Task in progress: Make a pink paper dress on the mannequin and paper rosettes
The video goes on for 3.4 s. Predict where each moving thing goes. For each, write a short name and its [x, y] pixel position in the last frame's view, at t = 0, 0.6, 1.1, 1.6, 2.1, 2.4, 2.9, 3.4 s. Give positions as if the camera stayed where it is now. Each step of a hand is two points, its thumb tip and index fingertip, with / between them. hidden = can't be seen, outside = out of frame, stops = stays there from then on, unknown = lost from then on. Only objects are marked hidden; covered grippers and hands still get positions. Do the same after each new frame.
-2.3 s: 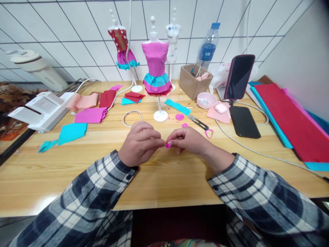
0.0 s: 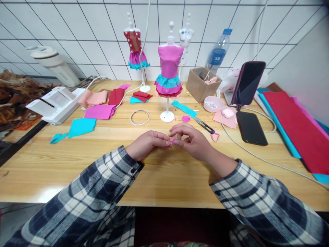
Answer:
right hand: [173, 142]/[169, 136] [178, 144]/[171, 144] [173, 141]/[170, 140] [175, 139]/[174, 139] [173, 140]/[170, 134] [175, 137]/[173, 139] [173, 141]/[169, 132] [174, 138]/[175, 137]

